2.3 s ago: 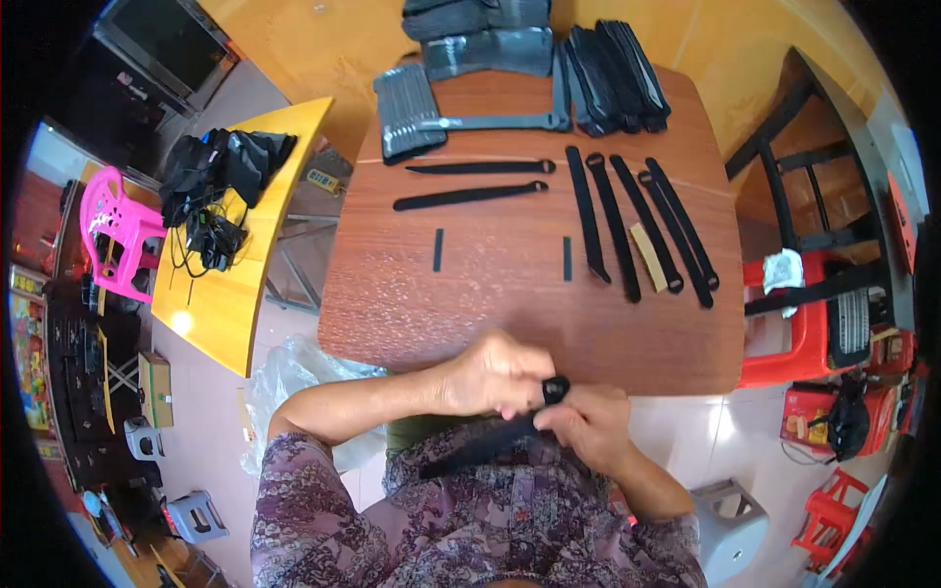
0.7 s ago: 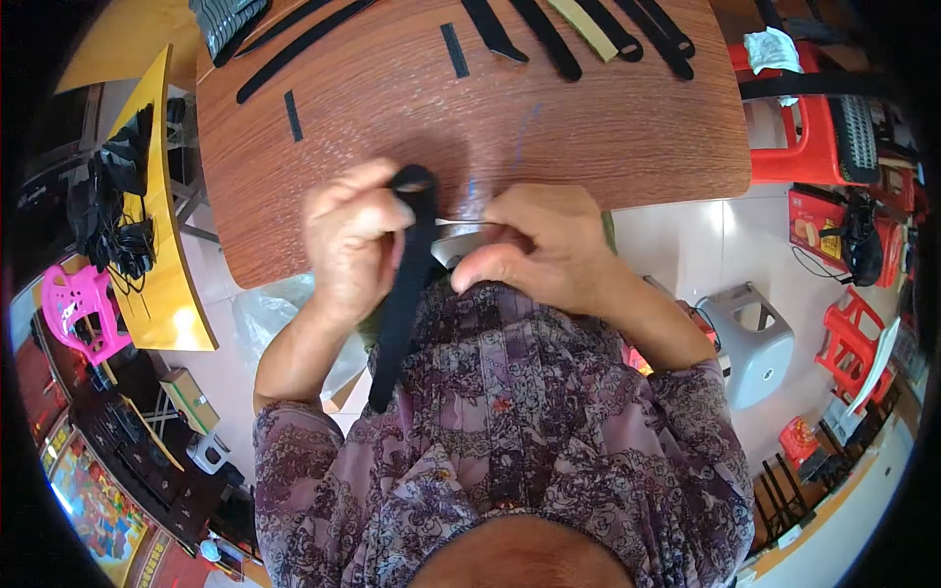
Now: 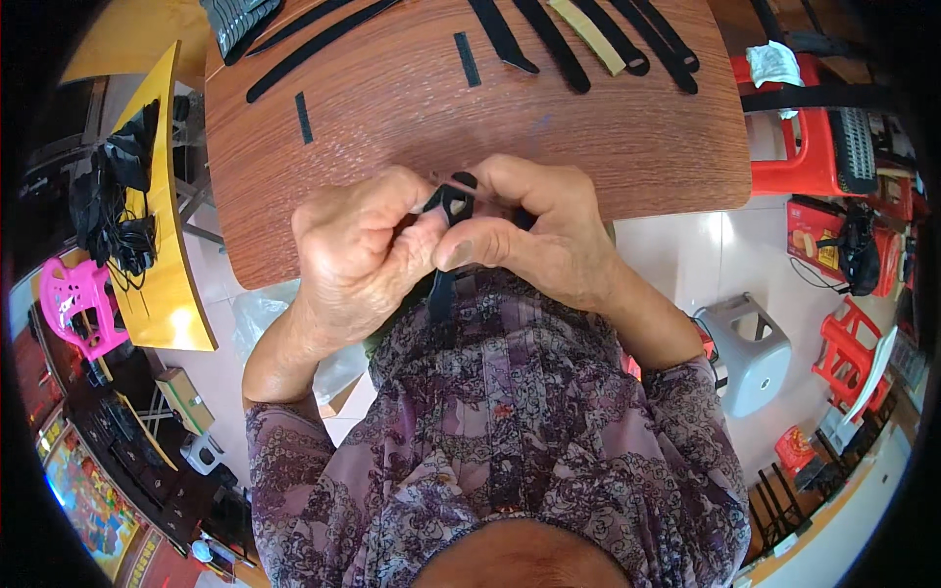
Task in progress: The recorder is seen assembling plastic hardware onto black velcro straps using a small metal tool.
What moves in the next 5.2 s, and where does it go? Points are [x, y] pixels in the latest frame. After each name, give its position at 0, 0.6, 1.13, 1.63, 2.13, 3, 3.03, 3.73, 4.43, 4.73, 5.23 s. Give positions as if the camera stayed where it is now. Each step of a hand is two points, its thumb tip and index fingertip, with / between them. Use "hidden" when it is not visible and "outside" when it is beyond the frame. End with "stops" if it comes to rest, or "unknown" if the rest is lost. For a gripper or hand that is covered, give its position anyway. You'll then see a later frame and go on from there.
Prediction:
black velcro strap: [444, 275] [438, 280] [451, 303] [438, 285] [487, 202] [479, 261] [464, 240] [660, 134] [180, 145] [253, 153] [263, 76]
black and grey velcro strap with logo: [444, 275] [438, 280] [451, 303] [438, 285] [458, 184] [474, 251] [471, 250] [119, 262] [246, 313] [255, 252] [227, 249]
small metal screwdriver: [493, 203] [517, 218] [498, 178] [475, 133] [611, 129] [523, 173] [525, 152] [477, 74] outside [368, 106] [303, 65]
left hand: [451, 215]/[425, 217] [440, 226]/[421, 226] [447, 206]/[440, 213] [430, 167]/[430, 174] [344, 124]/[344, 139] [420, 168]/[407, 170] [405, 162]/[389, 169] [92, 335]/[90, 309] [181, 180]/[239, 167] [203, 144]/[213, 133] [208, 128]/[216, 125]
right hand: [446, 242]/[476, 224] [448, 230]/[469, 230] [458, 213]/[490, 241] [450, 161]/[492, 197] [530, 131]/[527, 170] [465, 165]/[490, 186] [477, 152]/[495, 179] [759, 85]/[735, 107] [287, 91]/[270, 80] [353, 195]/[335, 165] [375, 27]/[363, 30]

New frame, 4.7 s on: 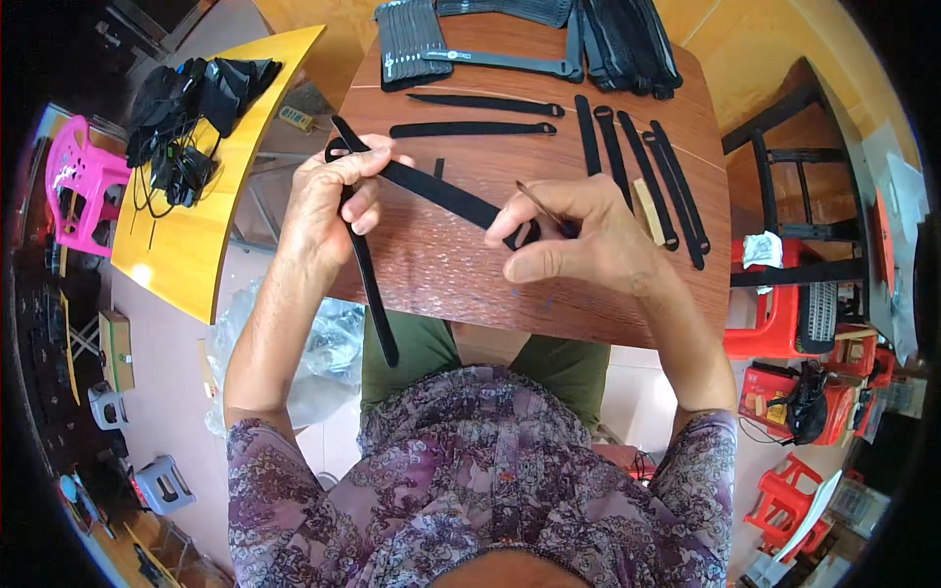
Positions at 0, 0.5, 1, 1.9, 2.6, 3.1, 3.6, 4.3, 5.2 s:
black velcro strap: [434, 188] [442, 129] [412, 168] [469, 262] [445, 260] stops
black and grey velcro strap with logo: [363, 262] [319, 243] [294, 197] [391, 239] [453, 382] [447, 291] [469, 246] [447, 234] [418, 252]
small metal screwdriver: [551, 215] [561, 176] [574, 122] [527, 267] [551, 286] [596, 290] [578, 309] [576, 293] [540, 313]
left hand: [377, 146]/[383, 143] [367, 133]/[367, 135] [389, 170]/[361, 63] [408, 263]/[394, 241] [536, 335]/[537, 325] [517, 313]/[518, 263] [503, 273]/[518, 268] [513, 291]/[512, 265] [520, 305]/[518, 278]
right hand: [513, 263]/[504, 237] [538, 152]/[530, 149] [507, 174]/[496, 165] [530, 276]/[520, 262] [524, 297]/[519, 297] [566, 284]/[565, 305] [551, 294]/[539, 320] [582, 310]/[555, 301] [570, 343]/[556, 300]

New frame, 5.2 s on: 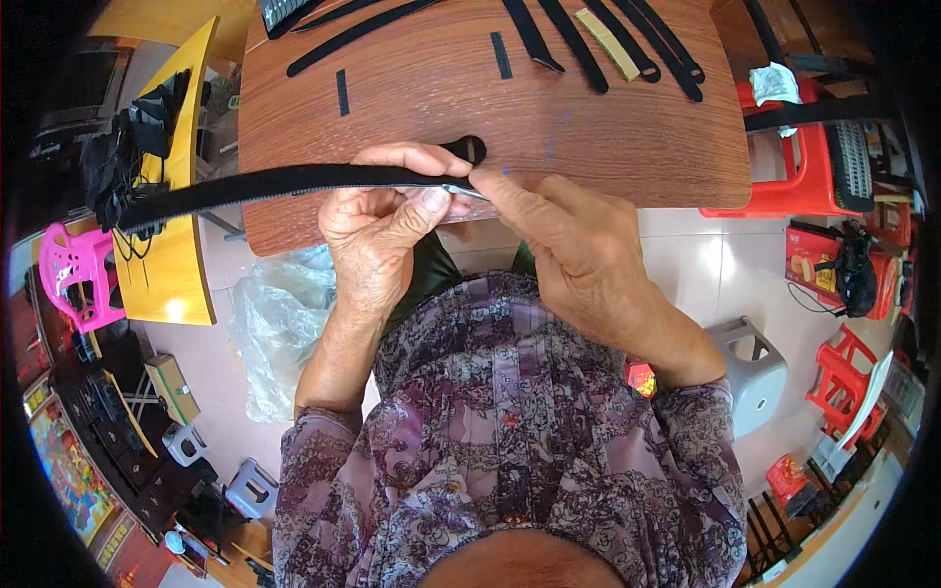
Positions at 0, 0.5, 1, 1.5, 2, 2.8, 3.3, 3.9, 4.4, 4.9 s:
black and grey velcro strap with logo: [294, 179] [303, 214] [317, 217] [318, 195] [332, 154] [331, 154] [316, 168] [340, 142] [367, 128] [370, 129]
small metal screwdriver: [473, 193] [481, 201] [484, 199] [483, 202] [492, 177] [492, 183] [486, 193] [491, 181] [494, 199] [493, 195]
left hand: [442, 191]/[431, 159] [440, 189]/[427, 161] [446, 190]/[432, 165] [441, 185]/[429, 160] [440, 179]/[440, 155] [449, 179]/[453, 160] [437, 186]/[446, 171] [460, 188]/[452, 169] [474, 206]/[464, 187] [473, 204]/[465, 182]
right hand: [534, 220]/[482, 170] [519, 220]/[484, 187] [515, 221]/[492, 199] [513, 227]/[488, 207] [549, 207]/[510, 150] [547, 212]/[510, 158] [542, 223]/[507, 168] [542, 204]/[510, 170] [533, 231]/[540, 211] [527, 221]/[537, 212]

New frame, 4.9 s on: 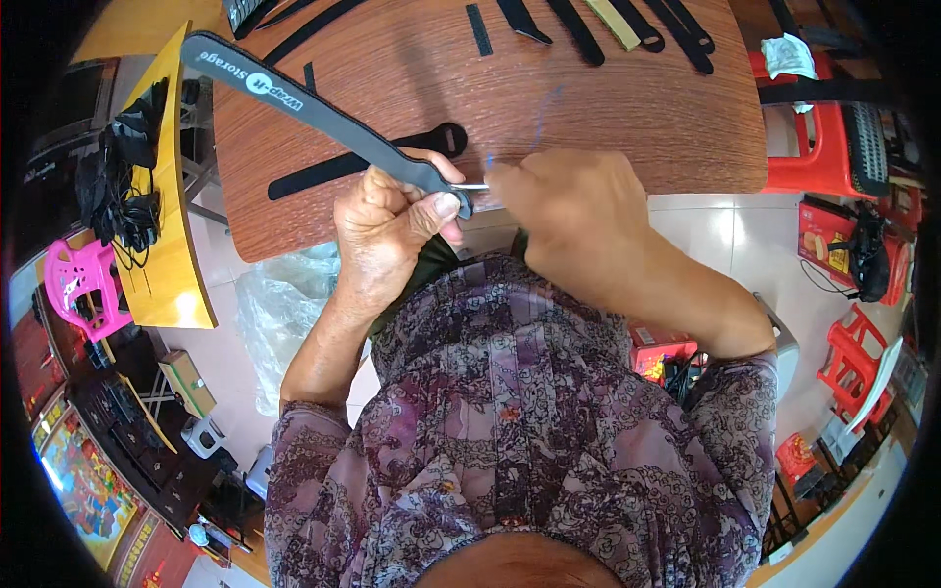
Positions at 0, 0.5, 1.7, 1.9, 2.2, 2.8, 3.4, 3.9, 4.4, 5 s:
black and grey velcro strap with logo: [338, 125] [312, 130] [309, 136] [298, 174] [351, 264] [429, 234] [452, 256] [474, 264] [463, 266] [475, 267]
small metal screwdriver: [478, 187] [476, 180] [481, 182] [494, 178] [516, 150] [500, 154] [525, 204] [540, 207] [540, 210] [495, 198]
left hand: [456, 197]/[447, 173] [447, 201]/[434, 179] [439, 172]/[457, 159] [441, 174]/[459, 149] [407, 159]/[472, 110] [444, 158]/[477, 147] [482, 190]/[500, 218] [516, 202]/[525, 232] [516, 207]/[516, 239] [489, 203]/[528, 242]
right hand: [517, 214]/[528, 202] [537, 212]/[504, 161] [521, 205]/[526, 192] [535, 201]/[512, 165] [561, 178]/[558, 131] [548, 176]/[523, 143] [550, 223]/[531, 206] [557, 217]/[549, 207] [567, 220]/[552, 211] [540, 227]/[538, 236]

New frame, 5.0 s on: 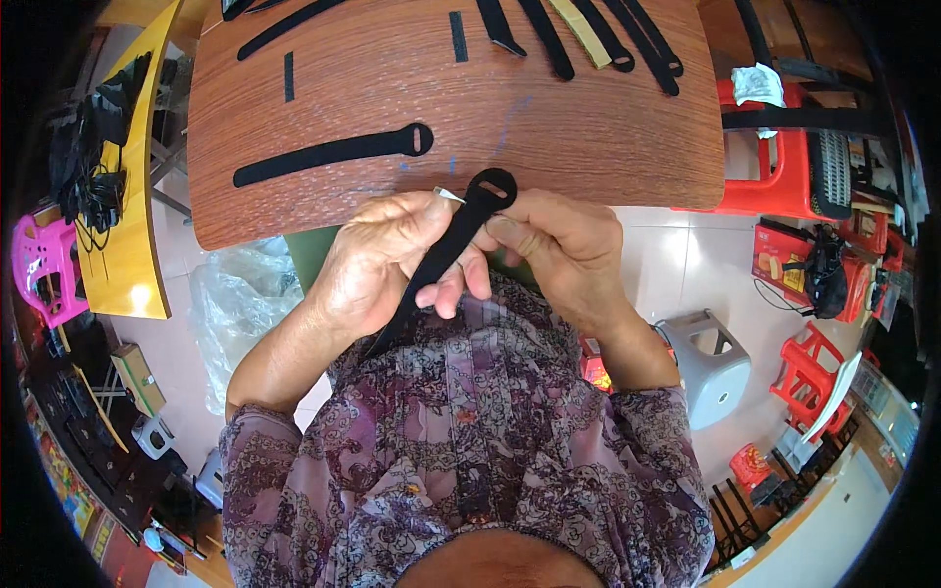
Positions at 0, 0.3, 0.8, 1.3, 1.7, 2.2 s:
black and grey velcro strap with logo: [434, 265] [437, 270] [434, 286] [428, 295] [427, 286] [416, 290]
small metal screwdriver: [457, 198] [460, 212] [451, 234] [440, 241] [441, 227] [428, 242]
left hand: [452, 201]/[487, 243] [452, 206]/[474, 202] [445, 236]/[464, 227] [438, 237]/[453, 223] [438, 226]/[447, 223] [426, 240]/[436, 228]
right hand: [499, 228]/[496, 238] [510, 222]/[503, 241] [480, 249]/[478, 267] [475, 247]/[481, 269] [469, 240]/[475, 261] [460, 253]/[460, 267]

